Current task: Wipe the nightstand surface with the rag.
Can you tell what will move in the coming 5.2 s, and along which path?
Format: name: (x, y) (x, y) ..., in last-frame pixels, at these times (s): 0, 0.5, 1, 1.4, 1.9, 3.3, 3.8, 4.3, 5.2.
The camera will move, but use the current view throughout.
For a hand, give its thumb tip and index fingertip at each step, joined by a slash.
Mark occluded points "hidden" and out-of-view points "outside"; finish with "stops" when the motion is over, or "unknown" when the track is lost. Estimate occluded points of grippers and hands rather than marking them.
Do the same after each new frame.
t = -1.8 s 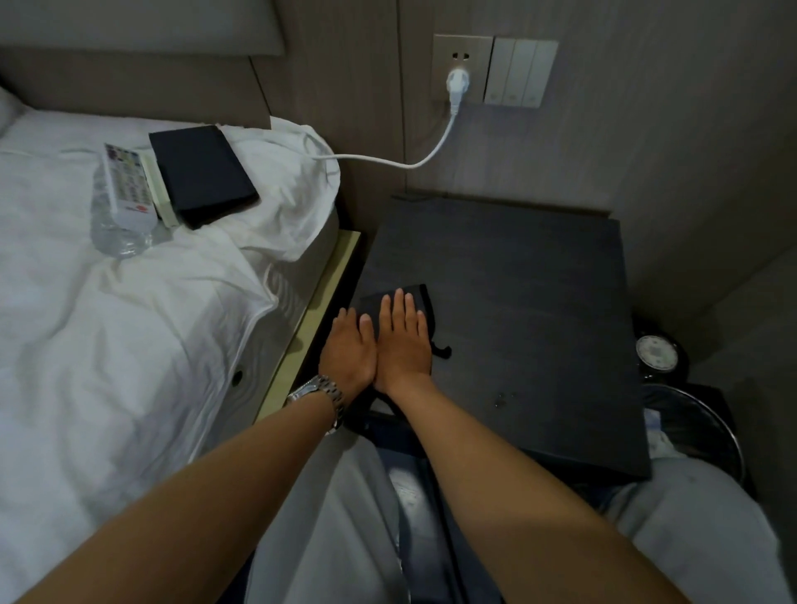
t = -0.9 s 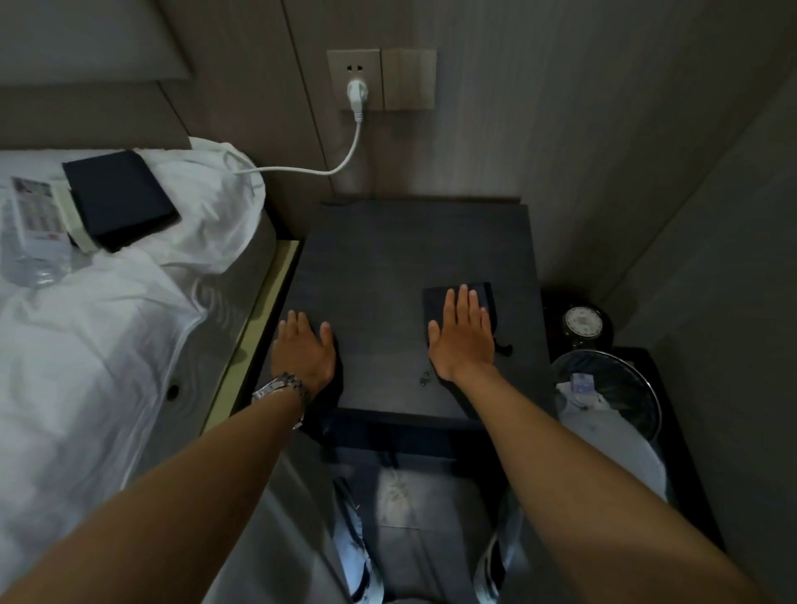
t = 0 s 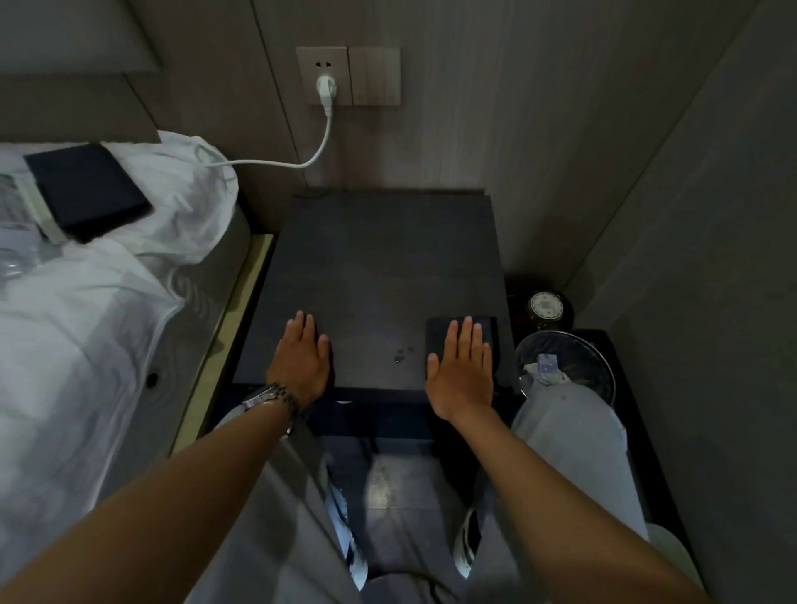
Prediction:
dark rag: (462, 345) (437, 353) (366, 344) (310, 341) (265, 343) (313, 257) (300, 208) (308, 197) (381, 199)
left hand: (322, 336)/(306, 316) (254, 353)/(238, 350) (238, 342)/(249, 354) (215, 333)/(245, 341) (212, 332)/(242, 348) (267, 276)/(270, 280) (272, 265)/(272, 269) (275, 264)/(278, 269) (278, 264)/(278, 275)
right hand: (435, 352)/(460, 321) (407, 360)/(436, 330) (336, 353)/(362, 319) (281, 354)/(305, 318) (238, 358)/(259, 320) (292, 270)/(302, 242) (274, 222)/(281, 200) (282, 203)/(289, 188) (359, 188)/(375, 194)

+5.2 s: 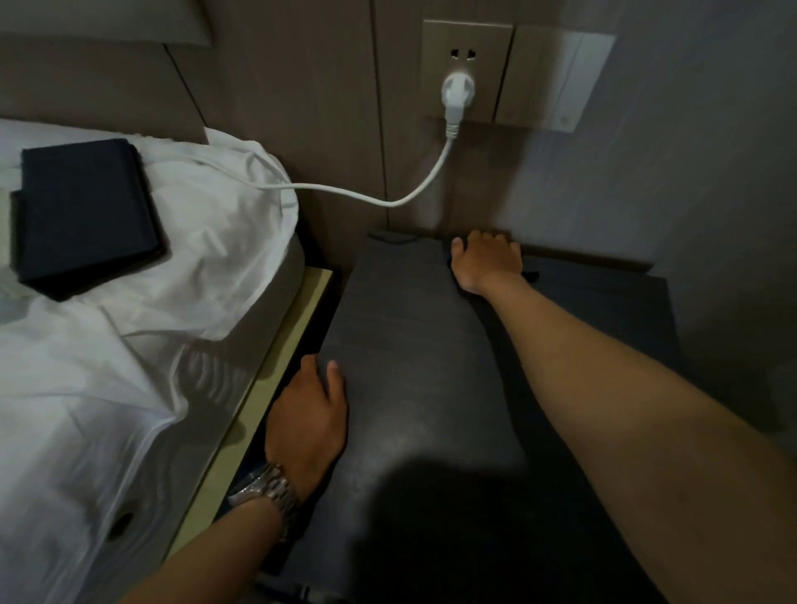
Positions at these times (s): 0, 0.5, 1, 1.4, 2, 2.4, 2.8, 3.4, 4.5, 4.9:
dark rag: (488, 255) (570, 271) (641, 284) (647, 295) (674, 399) (683, 463) (700, 530) outside outside (406, 581)
left hand: (333, 359)/(330, 365) (432, 369)/(419, 335) (518, 393)/(491, 344) (520, 396)/(492, 346) (513, 396)/(488, 349) (514, 395)/(486, 347) (513, 395)/(485, 348) (513, 423)/(490, 363) (336, 454)/(312, 401) (297, 457)/(291, 411)
right hand: (460, 238)/(477, 244) (542, 249)/(557, 260) (618, 262)/(629, 273) (656, 284)/(671, 292) (690, 402)/(673, 417) (702, 474)/(676, 484) (722, 549)/(686, 554) outside (495, 587)/outside (400, 564)/(376, 573)

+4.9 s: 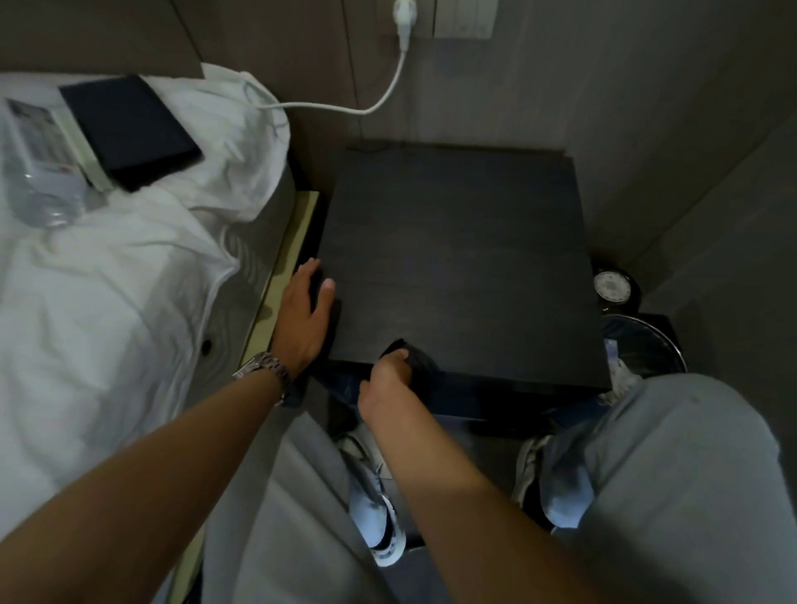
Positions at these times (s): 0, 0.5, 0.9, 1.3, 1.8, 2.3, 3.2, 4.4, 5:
dark rag: (408, 364) (328, 354) (307, 342) (296, 349) (317, 360) (312, 344) (335, 214) (349, 160) (343, 242)
left hand: (326, 281)/(315, 261) (266, 288)/(284, 293) (284, 297)/(289, 301) (291, 349)/(285, 336) (298, 339)/(293, 332) (308, 312)/(304, 325) (338, 189)/(342, 210) (367, 166)/(373, 153) (371, 244)/(377, 231)
right hand: (403, 347)/(388, 370) (320, 327)/(308, 350) (295, 320)/(268, 326) (298, 326)/(268, 349) (343, 302)/(329, 325) (396, 303)/(407, 272) (392, 313)/(404, 283) (386, 320)/(397, 277) (395, 294)/(408, 292)

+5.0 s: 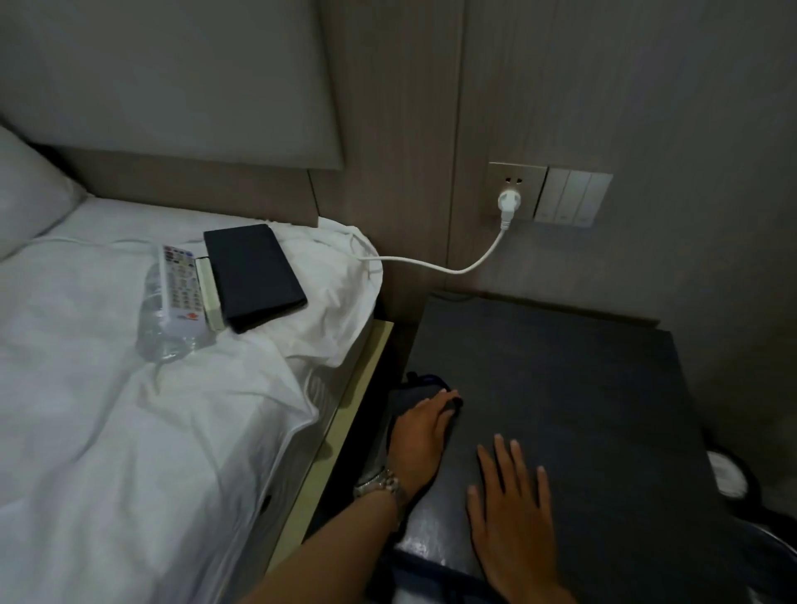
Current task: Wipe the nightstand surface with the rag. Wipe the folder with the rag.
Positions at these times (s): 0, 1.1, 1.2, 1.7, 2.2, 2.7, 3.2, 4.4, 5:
dark rag: (421, 400) (273, 284) (269, 286) (287, 296) (285, 324) (306, 331) (444, 353) (552, 414) (620, 471)
black folder: (254, 275) (251, 268) (251, 267) (271, 272) (296, 314) (362, 375) (446, 435) (634, 384) (646, 409)
left hand: (451, 408)/(457, 391) (240, 257)/(252, 256) (235, 259)/(248, 258) (246, 266)/(259, 263) (232, 292)/(249, 290) (285, 282)/(275, 306) (445, 362)/(459, 328) (568, 432)/(519, 381) (646, 509)/(659, 425)
right hand: (476, 476)/(484, 464) (305, 280)/(309, 297) (303, 277)/(310, 292) (299, 267)/(291, 286) (309, 314)/(297, 330) (370, 362)/(361, 378) (470, 416)/(450, 411) (673, 407)/(623, 403) (697, 358)/(597, 391)

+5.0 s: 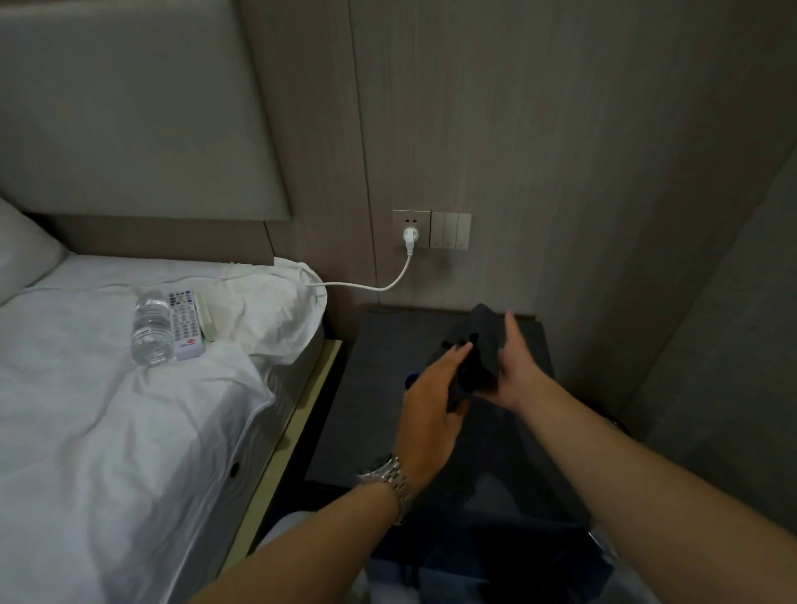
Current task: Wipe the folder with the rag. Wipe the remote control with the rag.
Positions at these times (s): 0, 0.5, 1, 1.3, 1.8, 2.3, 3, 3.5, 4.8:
dark rag: (451, 374) (458, 364) (410, 347) (404, 358) (356, 359) (347, 347) (347, 317) (347, 313) (198, 325)
black folder: (486, 351) (459, 374) (432, 416) (428, 395) (390, 390) (382, 373) (377, 343) (378, 338) (376, 332)
left hand: (469, 396)/(464, 341) (482, 371)/(471, 329) (435, 336)/(421, 320) (427, 337)/(406, 348) (384, 344)/(381, 358) (367, 343)/(355, 350) (364, 311)/(356, 319) (366, 308)/(358, 319) (194, 306)/(196, 315)
right hand: (500, 311)/(454, 342) (485, 334)/(445, 364) (445, 363)/(420, 384) (437, 354)/(427, 360) (408, 375)/(426, 369) (400, 369)/(411, 359) (389, 338)/(403, 336) (390, 333)/(405, 332) (233, 325)/(235, 323)

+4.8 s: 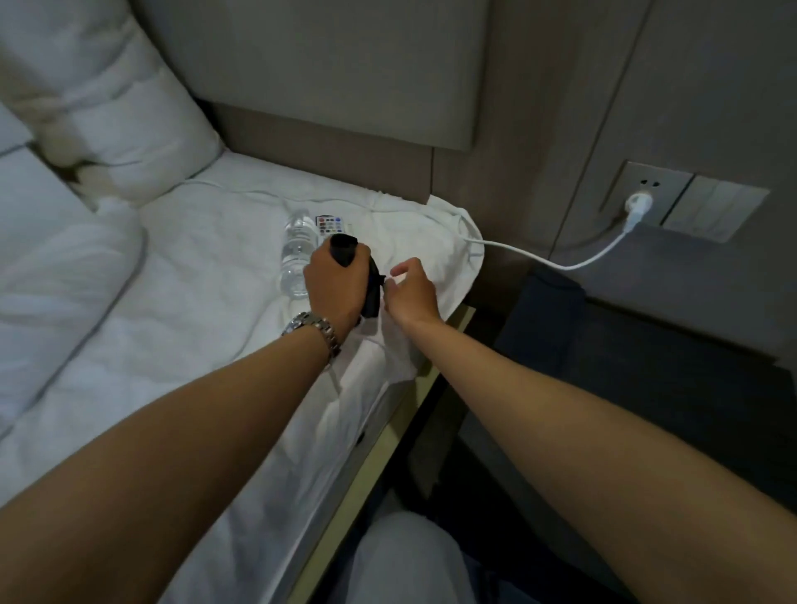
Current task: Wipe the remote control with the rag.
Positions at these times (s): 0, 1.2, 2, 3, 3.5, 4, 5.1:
dark rag: (359, 271) (288, 263) (411, 252) (691, 385) (734, 445) (712, 492) (705, 459)
white TV remote control: (331, 237) (339, 241) (450, 268) (682, 453) (724, 417) (721, 440) (698, 449)
left hand: (359, 247)/(359, 258) (282, 237)/(282, 241) (390, 209)/(394, 237) (707, 394)/(705, 358) (744, 461)/(758, 426) (731, 459)/(738, 456) (726, 464)/(729, 453)
right hand: (391, 278)/(393, 275) (336, 263)/(348, 259) (429, 307)/(460, 290) (731, 423)/(665, 430) (729, 418)/(670, 417) (733, 426)/(700, 430) (729, 435)/(667, 430)

